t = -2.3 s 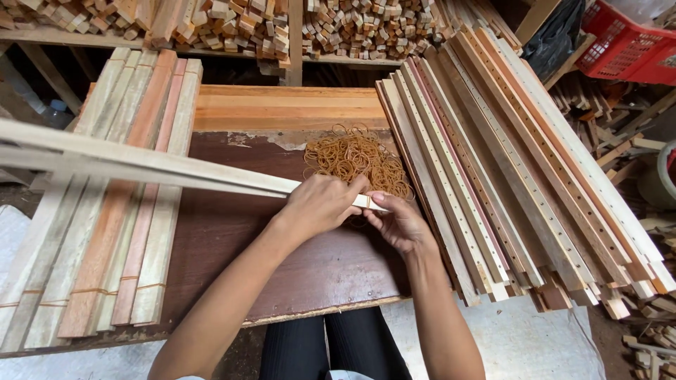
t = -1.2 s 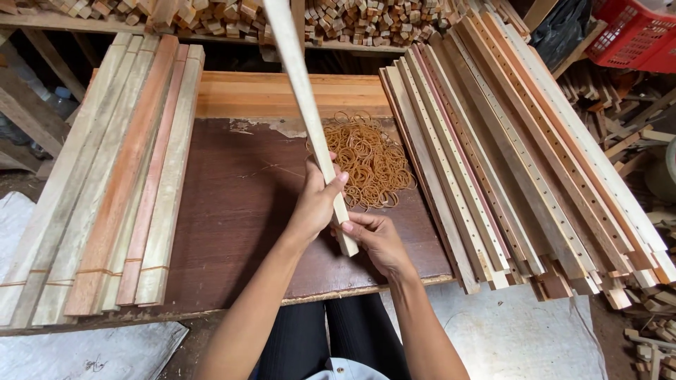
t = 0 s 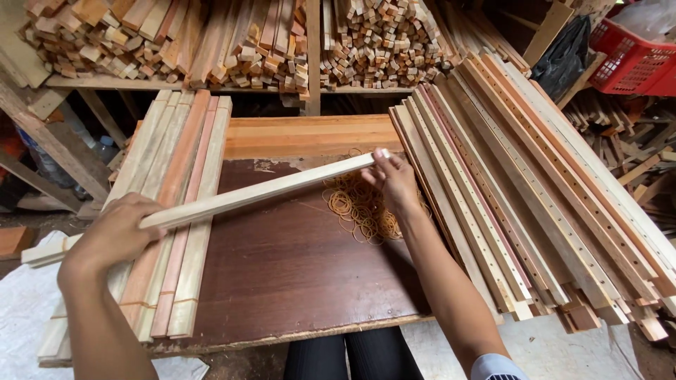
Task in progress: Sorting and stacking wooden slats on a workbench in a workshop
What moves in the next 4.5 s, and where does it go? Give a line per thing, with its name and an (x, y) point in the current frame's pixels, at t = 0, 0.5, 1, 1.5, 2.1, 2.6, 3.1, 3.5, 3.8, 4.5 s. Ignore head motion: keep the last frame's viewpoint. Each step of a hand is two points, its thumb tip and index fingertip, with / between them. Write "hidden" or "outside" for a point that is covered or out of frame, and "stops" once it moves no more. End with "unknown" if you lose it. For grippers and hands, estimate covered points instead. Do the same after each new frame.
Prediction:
pale wooden slat bundle: (211, 207) (211, 213) (225, 211) (225, 211) (219, 217) (220, 237) (205, 184) (255, 134) (273, 136) (249, 183)
tan rubber band: hidden hidden hidden (392, 163) (361, 180) (366, 199) (372, 218) (349, 226) (324, 246) (252, 330)
left hand: (163, 231)/(170, 217) (310, 188)/(303, 160) (351, 190)/(340, 186) (350, 191)/(339, 187) (348, 194)/(346, 177) (362, 188)/(357, 176) (365, 233)/(352, 218) (341, 213)/(305, 203) (328, 220)/(314, 215) (259, 298)/(254, 280)
right hand: (376, 152)/(373, 154) (361, 159)/(364, 166) (373, 181)/(372, 177) (393, 162)/(396, 158) (356, 180)/(360, 169) (404, 204)/(391, 190) (378, 214)/(371, 212) (361, 224)/(358, 212) (330, 238)/(328, 232) (259, 263)/(262, 229)

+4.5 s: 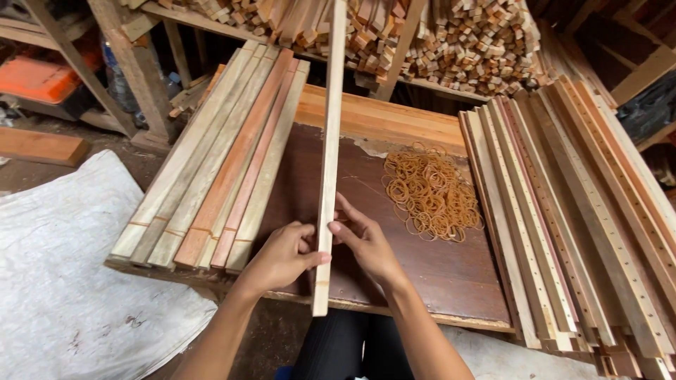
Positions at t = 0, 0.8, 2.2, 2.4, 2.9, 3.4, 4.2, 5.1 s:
pale wooden slat bundle: (332, 148) (265, 147) (257, 147) stops
pink and grey-brown slat bundle: (496, 222) (496, 222) (496, 222) (496, 222) (496, 208) (491, 215) (453, 187) (289, 175)
tan rubber band: (322, 284) (230, 234) (215, 232) stops
left hand: (325, 257)/(319, 240) (239, 223)/(245, 212) (468, 254)/(468, 228) (505, 264)/(481, 251) (519, 269)/(488, 254) (500, 272)/(473, 238) (459, 241)/(450, 229) (222, 186)/(242, 169)
right hand: (329, 225)/(335, 195) (246, 184)/(260, 170) (474, 254)/(474, 244) (510, 277)/(511, 268) (507, 285)/(516, 272) (514, 287)/(519, 265) (463, 242)/(464, 225) (437, 163)/(440, 158)

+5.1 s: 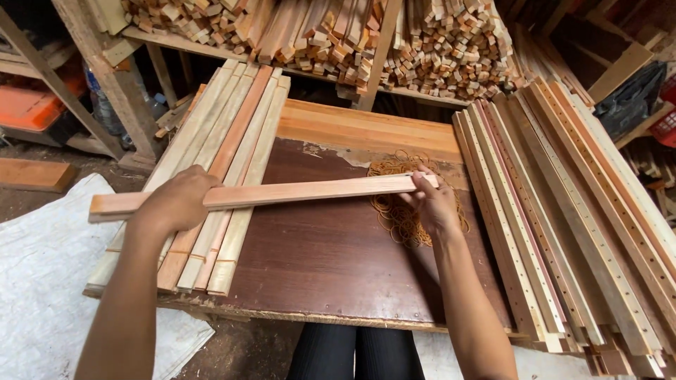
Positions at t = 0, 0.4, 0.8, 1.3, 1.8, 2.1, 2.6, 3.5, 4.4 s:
pink and grey-brown slat bundle: (269, 194) (260, 199) (276, 195) (284, 194) (284, 194) (288, 193) (297, 191) (291, 193) (282, 195)
tan rubber band: hidden hidden hidden hidden hidden hidden hidden (444, 185) (406, 209)
left hand: (198, 211)/(219, 192) (387, 213)/(387, 173) (392, 197)/(393, 184) (387, 199)/(385, 187) (389, 199)/(385, 188) (394, 198)/(380, 190) (399, 195)/(383, 189) (397, 201)/(382, 194) (401, 197)/(401, 182)
right hand: (417, 174)/(421, 168) (423, 181)/(413, 173) (429, 179)/(412, 173) (423, 184)/(411, 179) (424, 181)/(414, 177) (424, 179)/(414, 175) (415, 204)/(417, 198) (446, 177)/(447, 174) (404, 247)/(382, 262)

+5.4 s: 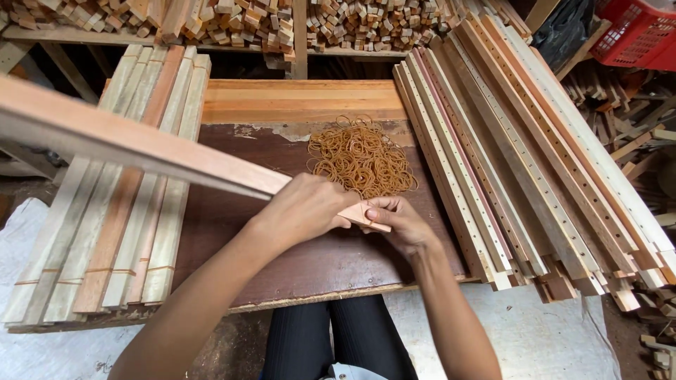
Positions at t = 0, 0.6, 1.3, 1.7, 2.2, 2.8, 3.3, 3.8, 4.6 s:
pink and grey-brown slat bundle: (180, 158) (271, 92) (294, 113) (309, 116) (269, 156) (195, 173) (186, 182) (217, 176) (208, 181)
tan rubber band: (367, 218) (333, 223) (319, 239) (311, 250) (110, 191) (45, 204) (52, 206) hidden hidden
left hand: (347, 226)/(348, 206) (320, 126)/(308, 138) (328, 148)/(323, 156) (331, 157)/(322, 165) (240, 178)/(229, 163) (184, 197)/(158, 172) (290, 172)/(276, 134) (350, 160)/(322, 149) (350, 164)/(322, 160)
right hand: (366, 213)/(362, 213) (333, 228)/(332, 219) (318, 233)/(319, 242) (322, 216)/(307, 213) (432, 109)/(419, 108) (362, 122)/(356, 117) (358, 128)/(357, 129) (394, 112)/(374, 123) (375, 134)/(383, 128)

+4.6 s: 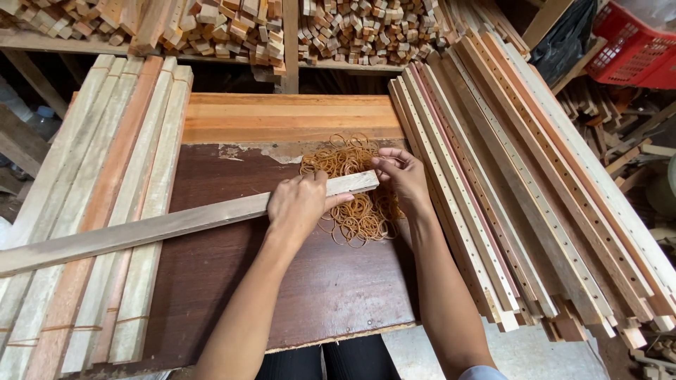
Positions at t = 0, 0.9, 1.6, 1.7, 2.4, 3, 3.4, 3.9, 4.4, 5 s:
pink and grey-brown slat bundle: (188, 221) (181, 217) (168, 244) (163, 230) (167, 152) (203, 231) (177, 233) (148, 206) (137, 209) (144, 207)
tan rubber band: hidden outside hidden hidden hidden (129, 65) (163, 95) (161, 81) (168, 80) (177, 79)
tan rubber band: (375, 164) (355, 178) (360, 201) (362, 216) (351, 258) (256, 367) (187, 337) (133, 304) (123, 313) (109, 327)
left hand: (349, 198)/(317, 191) (354, 197)/(324, 182) (355, 222)/(325, 207) (349, 232)/(325, 212) (335, 273)/(330, 226) (244, 292)/(230, 268) (182, 276)/(165, 243) (140, 246)/(130, 226) (138, 243)/(119, 224) (425, 251)/(420, 233)
right hand: (375, 161)/(382, 153) (347, 201)/(353, 197) (405, 191)/(378, 185) (376, 203)/(362, 194) (347, 251)/(339, 264) (252, 341)/(241, 303) (170, 302)/(191, 257) (125, 276)/(159, 235) (121, 287)/(142, 274) (440, 266)/(443, 250)

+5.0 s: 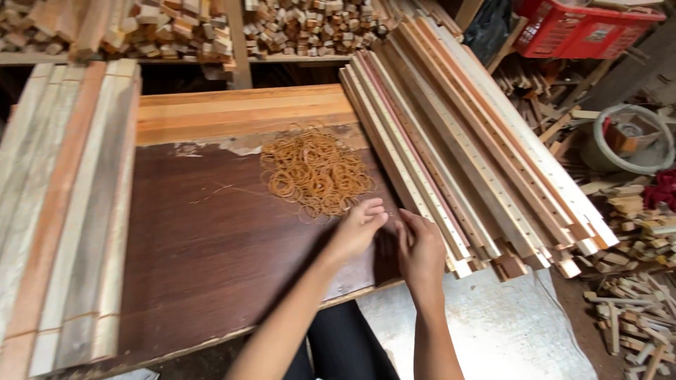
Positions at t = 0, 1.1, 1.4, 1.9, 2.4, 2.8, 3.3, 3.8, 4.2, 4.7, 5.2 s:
pale wooden slat: (407, 153) (399, 154) (382, 157) (277, 191) (267, 198) (266, 200) (259, 204) stops
pale drilled wooden slat: hidden (406, 158) (406, 158) (401, 171) (403, 163) (403, 170) (391, 170) (384, 168) (386, 173) (383, 170) (379, 170)
pink wooden slat: (414, 148) (414, 148) (414, 148) (414, 148) (414, 148) (414, 148) (414, 148) (402, 160) stops
left hand: (387, 215)/(382, 201) (412, 205)/(400, 192) (411, 206)/(405, 191) (300, 232)/(282, 214) (278, 236)/(264, 223) (272, 237)/(261, 222) (257, 243)/(249, 236) (405, 234)/(406, 210) (416, 229)/(395, 201) (416, 229)/(401, 201) (405, 214)/(401, 203)
right hand: (398, 224)/(401, 210) (424, 227)/(429, 210) (410, 231)/(414, 214) (413, 221)/(414, 214) (414, 211)/(421, 198) (434, 206)/(430, 190) (418, 205)/(413, 196) (428, 216)/(425, 214) (423, 228)/(425, 215) (420, 233)/(428, 209) (419, 223)/(423, 218)

